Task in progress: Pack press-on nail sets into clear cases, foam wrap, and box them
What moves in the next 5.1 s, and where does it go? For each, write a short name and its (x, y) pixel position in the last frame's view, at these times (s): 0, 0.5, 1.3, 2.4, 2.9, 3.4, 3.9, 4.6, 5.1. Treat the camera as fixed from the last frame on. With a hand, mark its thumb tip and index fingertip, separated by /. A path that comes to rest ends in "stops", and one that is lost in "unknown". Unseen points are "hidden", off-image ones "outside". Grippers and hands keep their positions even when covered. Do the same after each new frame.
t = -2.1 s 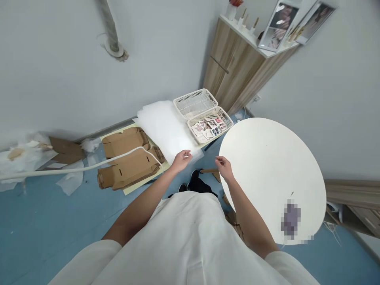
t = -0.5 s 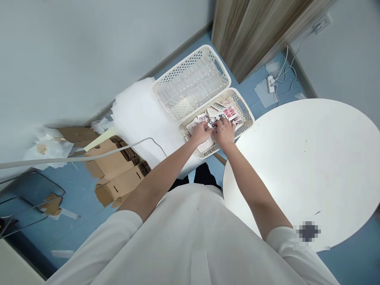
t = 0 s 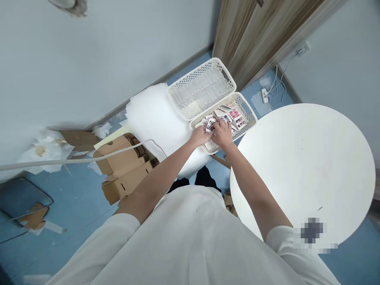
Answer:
white card of dark press-on nails: (211, 125) (220, 169) (272, 208) (244, 159) (245, 158) (250, 159) (251, 159) (251, 155) (251, 147)
left hand: (211, 134)/(208, 132) (222, 164)/(224, 162) (264, 211)/(273, 194) (236, 160)/(244, 153) (232, 160)/(241, 156) (236, 163)/(243, 160) (238, 162)/(245, 158) (237, 164)/(242, 158) (238, 157)/(242, 149)
right hand: (213, 134)/(212, 128) (219, 179)/(222, 167) (264, 216)/(278, 203) (235, 168)/(243, 161) (237, 169)/(241, 163) (246, 165)/(252, 160) (237, 168)/(243, 162) (239, 167)/(244, 160) (239, 160)/(244, 153)

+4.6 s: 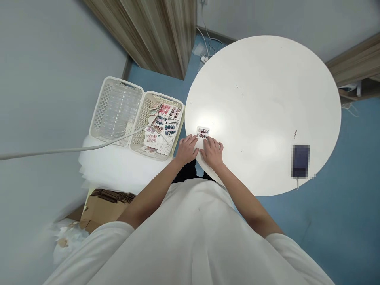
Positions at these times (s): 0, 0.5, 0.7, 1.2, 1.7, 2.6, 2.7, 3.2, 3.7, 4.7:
white card of dark press-on nails: (203, 133) (199, 127) stops
left hand: (198, 149)/(200, 140) (194, 143)/(195, 133) (194, 142)/(195, 133) (194, 145)/(194, 133) (203, 163)/(201, 151) (148, 197)/(146, 184) (143, 194)/(142, 181) (126, 153)/(125, 145) (127, 128)/(123, 116) (108, 162)/(115, 155)
right hand: (202, 150)/(204, 140) (198, 144)/(200, 134) (198, 144)/(200, 134) (200, 148)/(203, 138) (213, 169)/(210, 157) (167, 179)/(164, 172) (164, 176)/(161, 170) (139, 138)/(137, 127) (131, 126)/(132, 120) (120, 158)/(125, 150)

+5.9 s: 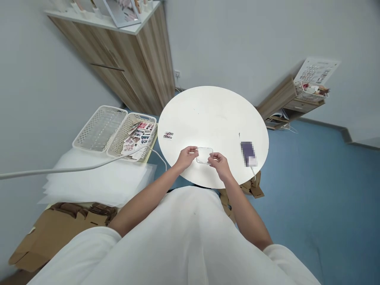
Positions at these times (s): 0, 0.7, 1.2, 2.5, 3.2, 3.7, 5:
clear hinged plastic case: (204, 155) (214, 156) (212, 153) (212, 155) (212, 155) (208, 158) (210, 158)
left hand: (199, 153)/(198, 149) (209, 156)/(208, 154) (207, 155)/(205, 153) (208, 164)/(208, 148) (207, 165)/(208, 150) (204, 167)/(204, 154) (203, 168)/(205, 159)
right hand: (209, 158)/(210, 155) (220, 158)/(219, 155) (220, 155)/(218, 153) (214, 165)/(216, 154) (217, 160)/(217, 153) (217, 149)/(216, 155) (216, 167)/(213, 162)

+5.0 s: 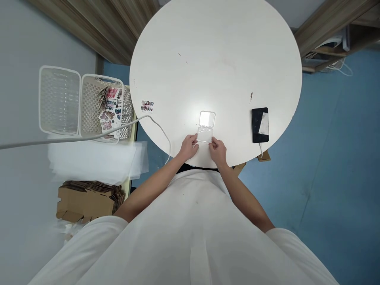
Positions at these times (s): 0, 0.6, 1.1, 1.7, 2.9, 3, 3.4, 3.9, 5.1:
white card of dark press-on nails: (147, 105) (147, 105) (147, 105) (146, 107) (161, 113) (171, 118) (203, 133) (206, 134) (206, 133)
left hand: (197, 145)/(199, 134) (198, 144)/(200, 132) (180, 139)/(180, 130) (147, 116)/(142, 102) (159, 121)/(158, 105) (167, 125)/(167, 109) (197, 139)/(199, 125) (200, 141)/(203, 127) (199, 145)/(202, 136)
right hand: (212, 144)/(210, 137) (213, 144)/(211, 138) (204, 139)/(206, 130) (157, 117)/(159, 106) (169, 122)/(169, 106) (178, 127)/(178, 110) (207, 141)/(208, 126) (211, 142)/(211, 128) (210, 145)/(211, 135)

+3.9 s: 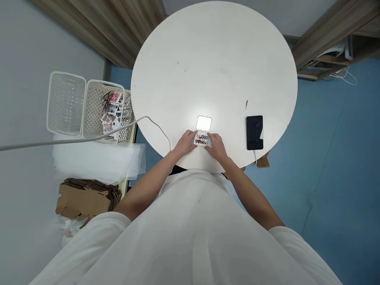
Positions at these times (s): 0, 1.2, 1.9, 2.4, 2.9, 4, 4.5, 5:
white card of dark press-on nails: (202, 139) (201, 139) (201, 139) (202, 138) (200, 142) (202, 149) (198, 148) (199, 143)
clear hinged plastic case: (202, 133) (202, 133) (202, 133) (202, 135) (200, 139) (202, 146) (197, 148) (198, 144)
left hand: (196, 146)/(199, 132) (194, 150)/(197, 141) (195, 147)/(195, 137) (192, 142)/(192, 135) (194, 140)/(198, 138) (194, 149)/(199, 142) (191, 148)/(195, 145) (192, 144)/(195, 141)
right hand: (206, 147)/(207, 134) (205, 150)/(207, 141) (227, 140)/(233, 134) (209, 145)/(211, 137) (206, 147)/(208, 137) (210, 141)/(211, 134) (207, 144)/(206, 140) (211, 141)/(209, 134)

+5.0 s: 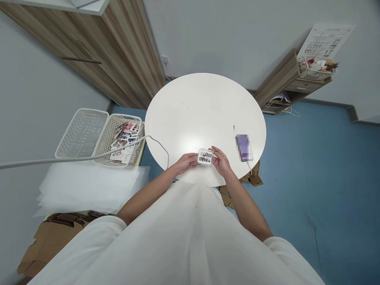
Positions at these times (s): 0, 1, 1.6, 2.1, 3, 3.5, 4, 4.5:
white card of dark press-on nails: (205, 157) (206, 155) (208, 155) (205, 154) (160, 142) (154, 136) stops
clear hinged plastic case: (205, 157) (206, 154) (208, 155) (205, 154) (160, 142) (154, 136) stops
left hand: (199, 158)/(200, 156) (203, 158)/(204, 160) (206, 160)/(205, 161) (200, 160)/(196, 150) (159, 149)/(156, 141) (154, 144)/(151, 136) (154, 145)/(150, 137) (149, 168)/(146, 161)
right hand: (214, 153)/(211, 149) (212, 158)/(213, 153) (212, 158)/(214, 153) (210, 160)/(212, 151) (165, 149)/(169, 140) (158, 144)/(163, 134) (158, 145)/(164, 134) (156, 160)/(156, 147)

